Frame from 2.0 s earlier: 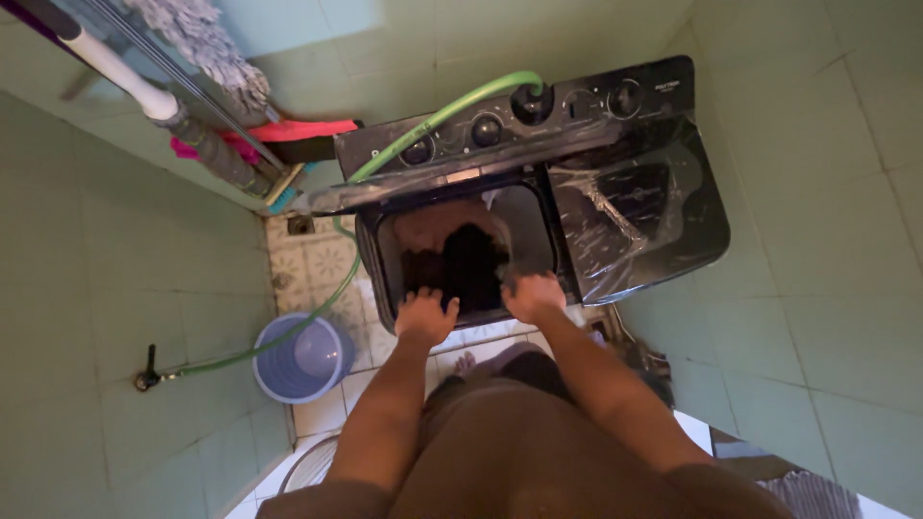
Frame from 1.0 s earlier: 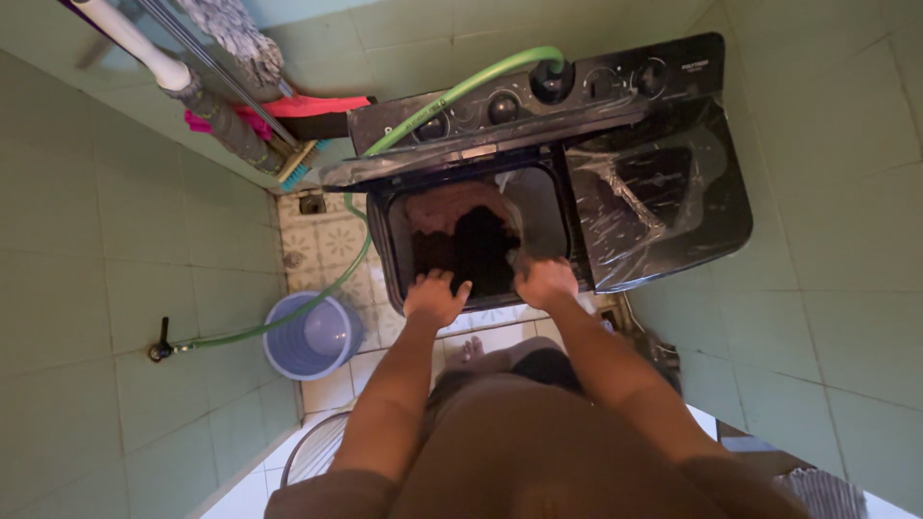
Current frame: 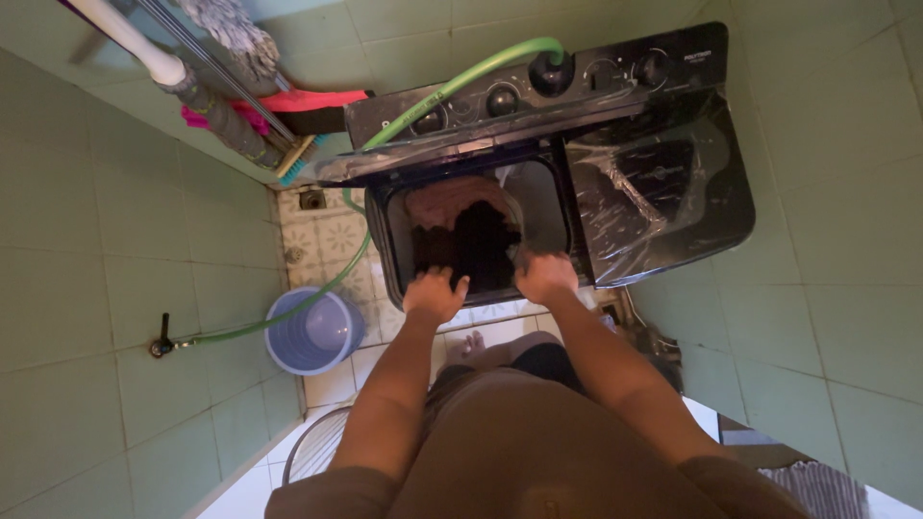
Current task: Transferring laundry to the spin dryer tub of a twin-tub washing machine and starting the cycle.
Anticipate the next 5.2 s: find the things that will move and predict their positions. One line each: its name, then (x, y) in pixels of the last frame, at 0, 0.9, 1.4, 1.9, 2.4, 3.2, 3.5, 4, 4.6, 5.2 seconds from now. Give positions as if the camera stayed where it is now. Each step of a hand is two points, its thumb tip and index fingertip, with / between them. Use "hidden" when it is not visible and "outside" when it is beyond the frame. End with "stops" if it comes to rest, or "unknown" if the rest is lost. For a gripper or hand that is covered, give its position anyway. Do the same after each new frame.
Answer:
left hand: (466, 279)/(447, 276) (466, 280)/(447, 279) (466, 280)/(447, 277) (466, 281)/(447, 279) (466, 280)/(447, 279) (466, 281)/(447, 279) (466, 280)/(447, 279) (466, 280)/(447, 278) (465, 279)/(447, 278) (464, 282)/(448, 248)
right hand: (519, 271)/(526, 259) (519, 271)/(529, 265) (518, 271)/(530, 265) (519, 272)/(529, 264) (518, 272)/(529, 265) (519, 271)/(529, 263) (519, 272)/(529, 261) (519, 270)/(526, 260) (520, 270)/(530, 262) (519, 273)/(525, 240)

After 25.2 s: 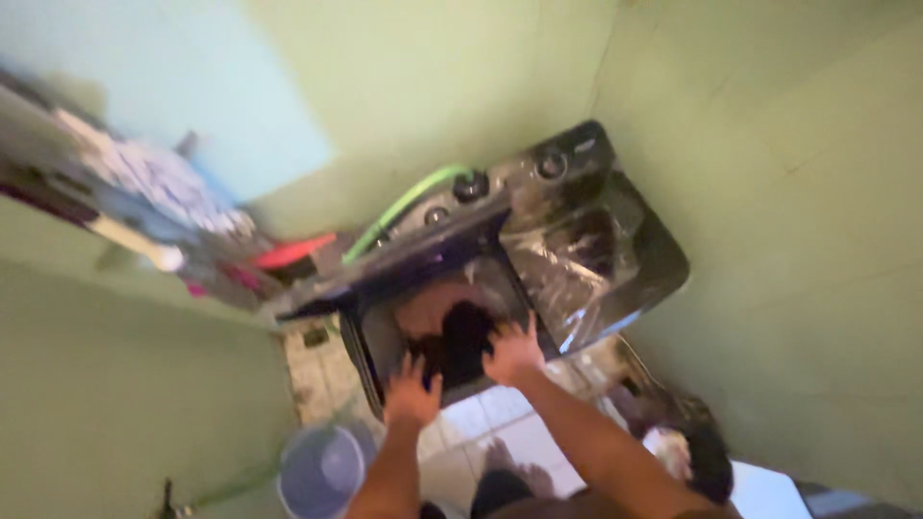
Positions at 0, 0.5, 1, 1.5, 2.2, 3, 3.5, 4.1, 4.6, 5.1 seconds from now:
left hand: (439, 378)/(420, 353) (439, 331)/(420, 306) (444, 359)/(424, 337) (451, 365)/(432, 344) (448, 365)/(430, 344) stops
right hand: (485, 354)/(495, 335) (475, 323)/(485, 299) (483, 344)/(493, 315) (491, 343)/(497, 318) (492, 336)/(495, 315) (494, 338)/(502, 319) stops

